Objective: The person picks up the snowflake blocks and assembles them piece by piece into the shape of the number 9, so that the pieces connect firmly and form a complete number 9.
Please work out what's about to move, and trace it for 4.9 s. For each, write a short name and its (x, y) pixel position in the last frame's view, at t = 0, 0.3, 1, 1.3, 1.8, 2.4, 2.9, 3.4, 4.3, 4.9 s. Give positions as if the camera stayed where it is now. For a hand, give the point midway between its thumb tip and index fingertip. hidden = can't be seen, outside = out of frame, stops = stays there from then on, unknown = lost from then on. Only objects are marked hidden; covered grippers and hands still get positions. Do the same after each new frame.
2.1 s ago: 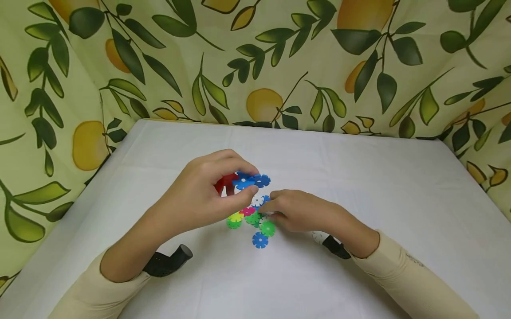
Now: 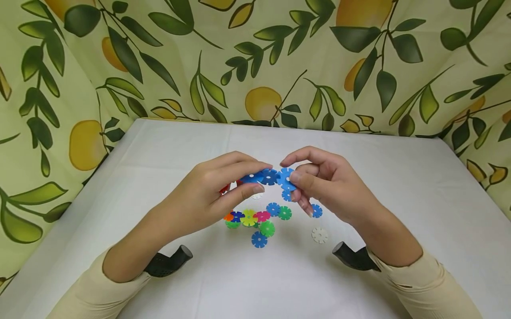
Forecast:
multicolored snowflake block assembly: (235, 195) (233, 213) (227, 239) (233, 228) (240, 226) (242, 233) (240, 211) (236, 198) (235, 213) (242, 224)
blue snowflake block: (287, 178) (289, 178) (301, 164) (287, 177) (275, 186) (269, 189) (255, 180) (245, 170) (249, 176) (260, 191)
blue snowflake block: (259, 239) (259, 239) (259, 239) (259, 239) (259, 239) (259, 239) (259, 239) (259, 239) (270, 213) (281, 193)
left hand: (267, 184) (267, 182) (261, 176) (260, 172) (261, 182) (262, 182) (269, 185) (258, 177) (262, 184) (273, 199)
right hand: (290, 176) (292, 174) (301, 172) (287, 182) (285, 188) (281, 192) (276, 182) (263, 246) (274, 223) (283, 202)

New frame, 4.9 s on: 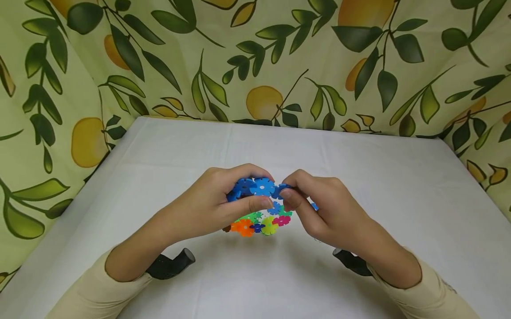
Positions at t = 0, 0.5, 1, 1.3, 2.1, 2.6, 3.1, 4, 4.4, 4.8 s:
multicolored snowflake block assembly: (244, 222) (244, 226) (249, 225) (234, 205) (230, 218) (230, 222) (232, 227) (242, 246) (244, 241) (263, 230)
blue snowflake block: (263, 187) (264, 194) (266, 193) (235, 173) hidden hidden hidden (231, 222) hidden hidden
blue snowflake block: (282, 191) (281, 192) (282, 190) (253, 168) (250, 175) (250, 173) (253, 173) (266, 184) (268, 188) (262, 195)
blue snowflake block: (275, 209) (275, 209) (275, 209) (275, 209) (275, 209) (278, 208) (281, 206) (297, 190) (290, 194) (284, 189)
left hand: (274, 197) (275, 207) (279, 205) (254, 180) (247, 177) (246, 176) (249, 176) (264, 186) (265, 192) (284, 201)
right hand: (285, 200) (285, 201) (283, 201) (283, 182) (281, 216) (279, 219) (287, 214) (287, 194) (286, 194) (285, 187)

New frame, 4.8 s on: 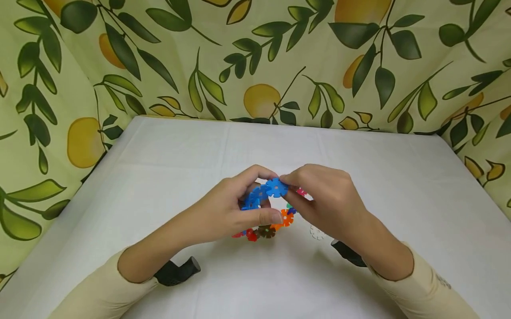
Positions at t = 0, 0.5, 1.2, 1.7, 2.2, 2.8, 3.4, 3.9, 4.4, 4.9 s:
multicolored snowflake block assembly: (260, 229) (266, 214) (260, 217) (248, 214) (248, 222) (251, 223) (245, 212) (238, 208) (242, 213) (257, 213)
blue snowflake block: (259, 194) (252, 192) (255, 187) (243, 174) (246, 181) (247, 185) hidden hidden hidden hidden
blue snowflake block: (275, 188) (271, 193) (272, 188) (260, 173) (260, 181) (263, 185) (238, 181) (228, 177) (232, 177) hidden
blue snowflake block: (288, 192) (288, 192) (289, 195) (286, 177) (282, 180) (278, 182) (254, 176) (249, 175) (251, 178) (266, 187)
blue snowflake block: (314, 208) (314, 208) (314, 208) (314, 208) (314, 208) (314, 208) (314, 208) (312, 208) (302, 195) (283, 187)
left hand: (282, 199) (281, 202) (280, 196) (269, 181) (273, 190) (276, 195) (255, 184) (250, 178) (252, 180) (267, 190)
right hand: (282, 186) (294, 190) (292, 199) (292, 181) (290, 181) (287, 188) (289, 178) (314, 212) (305, 198) (287, 184)

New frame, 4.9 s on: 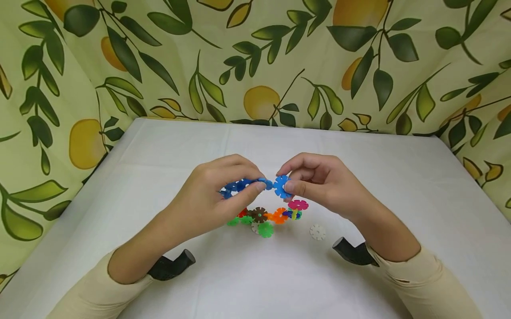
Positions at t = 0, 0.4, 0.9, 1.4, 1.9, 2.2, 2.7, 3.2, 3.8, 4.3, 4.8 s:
multicolored snowflake block assembly: (256, 212) (261, 206) (254, 218) (262, 222) (267, 233) (269, 231) (268, 235) (267, 230) (245, 192) stops
blue snowflake block: hidden hidden (221, 189) (233, 199) (241, 208) (244, 207) (241, 209) hidden hidden hidden hidden
blue snowflake block: hidden hidden (224, 178) (237, 189) (243, 196) (246, 196) (244, 197) hidden hidden hidden hidden
blue snowflake block: (264, 183) (261, 179) (240, 150) (255, 164) (261, 173) (264, 174) (262, 173) (251, 166) (238, 156) (238, 166) (237, 169)
blue snowflake block: (282, 186) (277, 182) (256, 148) (271, 165) (276, 172) (277, 172) (277, 172) (245, 184) (252, 155) (251, 166) (250, 171)
left hand: (266, 189) (268, 185) (242, 154) (254, 167) (262, 175) (264, 177) (263, 176) (273, 183) (250, 159) (256, 171) (256, 176)
right hand: (286, 183) (282, 181) (289, 162) (292, 166) (289, 166) (289, 166) (287, 167) (281, 172) (291, 153) (260, 234) (264, 228)

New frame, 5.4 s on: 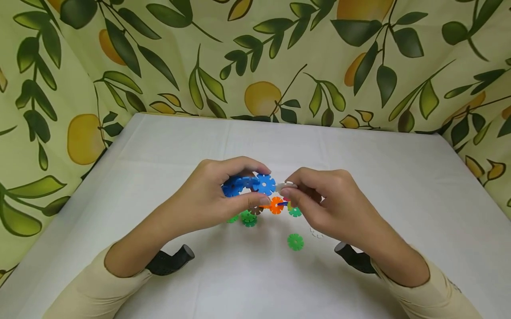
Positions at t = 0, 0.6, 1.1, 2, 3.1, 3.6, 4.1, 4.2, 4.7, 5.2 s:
multicolored snowflake block assembly: (258, 206) (261, 208) (257, 213) (229, 188) (243, 209) (260, 216) (268, 207) (269, 208) (264, 215) (268, 211)
blue snowflake block: (250, 183) (254, 186) (252, 188) (217, 166) hidden hidden hidden hidden hidden hidden
blue snowflake block: (264, 184) (268, 189) (265, 191) (231, 164) (233, 173) (251, 186) (240, 176) (238, 174) (226, 162) (241, 172)
white snowflake block: (285, 186) (286, 191) (282, 191) (248, 163) (251, 174) (263, 182) (269, 182) (269, 184) (244, 152) (254, 165)
white snowflake block: (315, 233) hidden hidden hidden (300, 177) (278, 190) (279, 187) (279, 189) (264, 153) (272, 168)
left hand: (271, 191) (275, 196) (273, 198) (238, 169) (248, 178) (263, 187) (269, 186) (268, 187) (256, 157) (271, 171)

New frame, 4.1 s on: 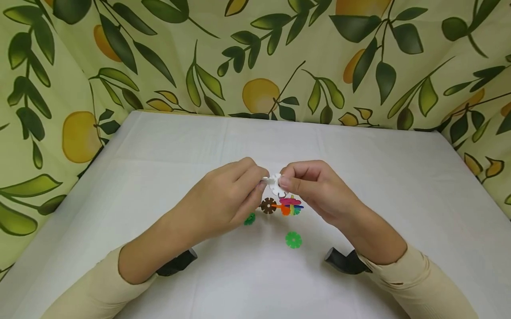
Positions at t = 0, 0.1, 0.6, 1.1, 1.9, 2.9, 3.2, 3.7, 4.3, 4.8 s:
multicolored snowflake block assembly: (265, 206) (266, 207) (261, 214) (266, 209) (261, 216) (269, 178) (223, 171) (192, 162) (195, 155) (201, 157)
blue snowflake block: (237, 174) (235, 172) (223, 161) (238, 170) (240, 172) (213, 139) (178, 177) (140, 161) (147, 138) (164, 145)
white snowflake block: (267, 181) (267, 183) (241, 150) (251, 163) (252, 164) (217, 128) (170, 165) (133, 146) (146, 123) (154, 136)
white snowflake block: (277, 185) (276, 188) (262, 151) (269, 167) (269, 166) (221, 120) (179, 162) (147, 144) (156, 127) (162, 139)
white snowflake block: (253, 187) (253, 187) (253, 187) (253, 187) (253, 187) (253, 187) (253, 187) (253, 187) (257, 202) (257, 181)
left hand: (266, 184) (266, 185) (253, 155) (268, 170) (267, 170) (260, 156) (262, 151) (241, 150) (241, 152) (245, 158)
right hand: (285, 191) (285, 192) (292, 172) (292, 173) (287, 168) (284, 168) (261, 186) (261, 191) (263, 206) (265, 191)

